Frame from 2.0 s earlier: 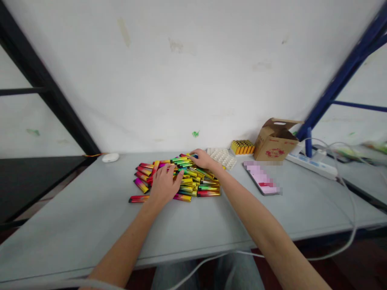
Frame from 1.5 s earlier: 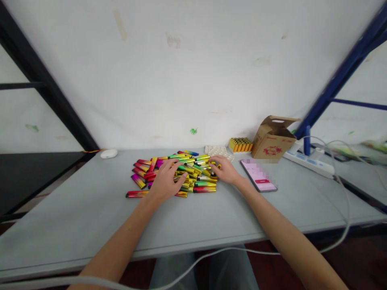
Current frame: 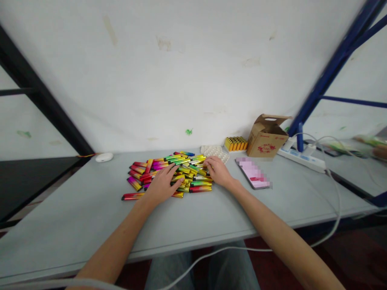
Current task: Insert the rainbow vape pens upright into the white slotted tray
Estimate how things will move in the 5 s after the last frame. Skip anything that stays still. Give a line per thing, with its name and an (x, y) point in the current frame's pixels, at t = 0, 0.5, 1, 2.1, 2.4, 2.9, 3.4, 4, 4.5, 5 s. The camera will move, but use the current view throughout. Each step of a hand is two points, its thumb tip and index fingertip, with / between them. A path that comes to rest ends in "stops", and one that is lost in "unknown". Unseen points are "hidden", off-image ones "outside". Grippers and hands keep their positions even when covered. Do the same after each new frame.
white slotted tray: (218, 155) (218, 155) (218, 155) (218, 155) (215, 154) (214, 153) (221, 169) (224, 176) (219, 175) (219, 175)
left hand: (182, 178)/(179, 166) (182, 178)/(179, 166) (182, 178)/(179, 167) (182, 177)/(179, 167) (182, 177)/(179, 168) (189, 187)/(187, 170) (183, 178)/(181, 168) stops
right hand: (206, 164)/(203, 169) (204, 166)/(202, 169) (207, 165)/(205, 162) (211, 164)/(209, 164) (216, 162)/(217, 153) (216, 160)/(222, 151) (229, 175)/(224, 164) (232, 185)/(224, 168) (208, 167)/(208, 159) (206, 170)/(205, 162)

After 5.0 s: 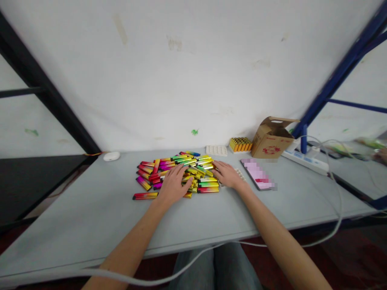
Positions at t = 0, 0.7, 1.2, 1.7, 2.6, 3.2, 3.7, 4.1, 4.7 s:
gold and silver vape pen: hidden (209, 162) (206, 161) (227, 159) (225, 162) (224, 162) (221, 162) (222, 160) (218, 168)
left hand: (191, 178)/(188, 168) (191, 177)/(190, 168) (188, 174)/(188, 168) (192, 163)/(195, 158) (195, 170)/(197, 167) (195, 170)/(198, 167) (194, 169)/(195, 164) stops
right hand: (213, 171)/(211, 163) (214, 162)/(210, 159) (205, 165)/(201, 161) (228, 152)/(221, 157) (224, 153)/(227, 164) (224, 152)/(224, 165) (220, 158)/(211, 156) (219, 159)/(215, 157) (217, 171)/(217, 173)

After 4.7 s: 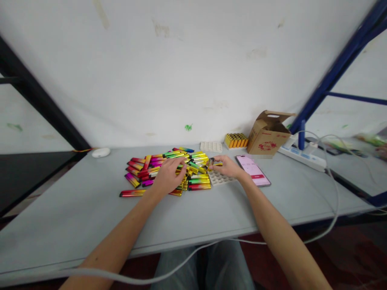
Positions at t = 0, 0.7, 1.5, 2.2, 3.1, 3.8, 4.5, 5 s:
gold and silver vape pen: hidden (220, 164) (225, 154) (226, 155) (229, 157) (222, 161) (219, 167) (223, 164)
left hand: (184, 166)/(187, 161) (184, 166)/(187, 162) (184, 165)/(187, 163) (183, 165)/(185, 166) (175, 162)/(176, 163) (172, 164)/(174, 164) (180, 171)/(180, 166) (201, 188)/(201, 173)
right hand: (209, 167)/(209, 169) (214, 167)/(213, 169) (221, 147)/(222, 150) (227, 143)/(227, 156) (228, 146)/(230, 159) (221, 152)/(223, 162) (214, 173)/(220, 170) (221, 166)/(223, 168)

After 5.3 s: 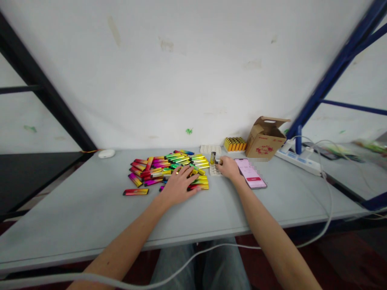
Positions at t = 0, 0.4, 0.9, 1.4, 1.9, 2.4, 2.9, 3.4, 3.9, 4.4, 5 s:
white slotted tray: (220, 168) (216, 167) (209, 168) stops
gold and silver vape pen: (213, 158) (209, 157) (202, 158) stops
gold and silver vape pen: (220, 163) (217, 162) (208, 163) (217, 157) (219, 157) (214, 160) (214, 159) (213, 159) (211, 159) (211, 159) (208, 157)
left hand: (200, 187)/(200, 177) (198, 187)/(197, 177) (196, 188)/(193, 177) (192, 180)/(192, 172) (190, 162)/(191, 161) (188, 164)/(188, 166) (186, 162)/(186, 165) stops
right hand: (217, 164)/(220, 165) (215, 164)/(216, 164) (206, 165)/(207, 166) (210, 154)/(215, 162) (220, 146)/(214, 156) (212, 153)/(214, 160) (213, 152)/(214, 158) (211, 152)/(211, 159) (210, 152)/(208, 155) (210, 151)/(207, 154) (207, 156)/(208, 151)

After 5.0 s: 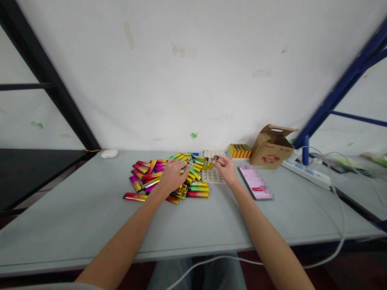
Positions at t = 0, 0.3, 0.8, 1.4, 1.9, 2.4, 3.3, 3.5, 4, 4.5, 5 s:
gold and silver vape pen: (200, 184) (200, 184) (200, 184) (200, 184) (199, 184) (200, 181) (199, 164) (188, 161) (183, 163) (184, 166) (180, 166)
left hand: (189, 166)/(189, 170) (189, 166)/(189, 170) (193, 173)/(193, 172) (192, 171)/(193, 171) (190, 170)/(192, 171) (189, 168)/(191, 162) (197, 166)/(198, 163) (187, 156)/(189, 160) (179, 152)/(188, 159) (181, 154)/(188, 166) (182, 157)/(183, 166)
right hand: (211, 162)/(213, 157) (210, 164)/(211, 160) (210, 165)/(210, 160) (210, 166)/(208, 162) (199, 185)/(202, 187) (202, 183)/(202, 180) (201, 168)/(202, 166) (217, 157)/(215, 158) (218, 167)/(219, 163) (216, 169)/(216, 166) (215, 169)/(215, 166)

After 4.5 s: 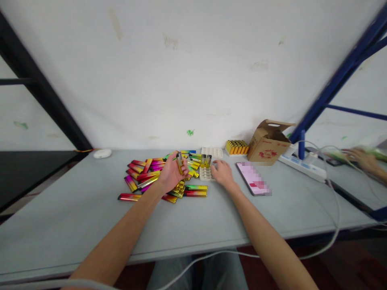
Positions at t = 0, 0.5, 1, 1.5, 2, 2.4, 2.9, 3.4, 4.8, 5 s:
gold and silver vape pen: (180, 164) (176, 164) (176, 164) (176, 165) (181, 160) (189, 166) (197, 172) (218, 156) (214, 160) (214, 160)
left hand: (177, 152)/(184, 164) (178, 154)/(180, 164) (178, 155)/(180, 164) (177, 154)/(180, 164) (181, 155)/(182, 159) (194, 162)/(195, 162) (202, 174)/(203, 172) (195, 162)/(195, 161) (183, 165)/(182, 164) (183, 167)/(184, 166)
right hand: (213, 166)/(214, 163) (212, 166)/(213, 163) (212, 166)/(213, 163) (212, 167)/(213, 164) (218, 156)/(214, 155) (207, 159)/(202, 157) (199, 164)/(199, 163) (222, 150)/(221, 150) (192, 180)/(187, 172) (192, 178)/(188, 176)

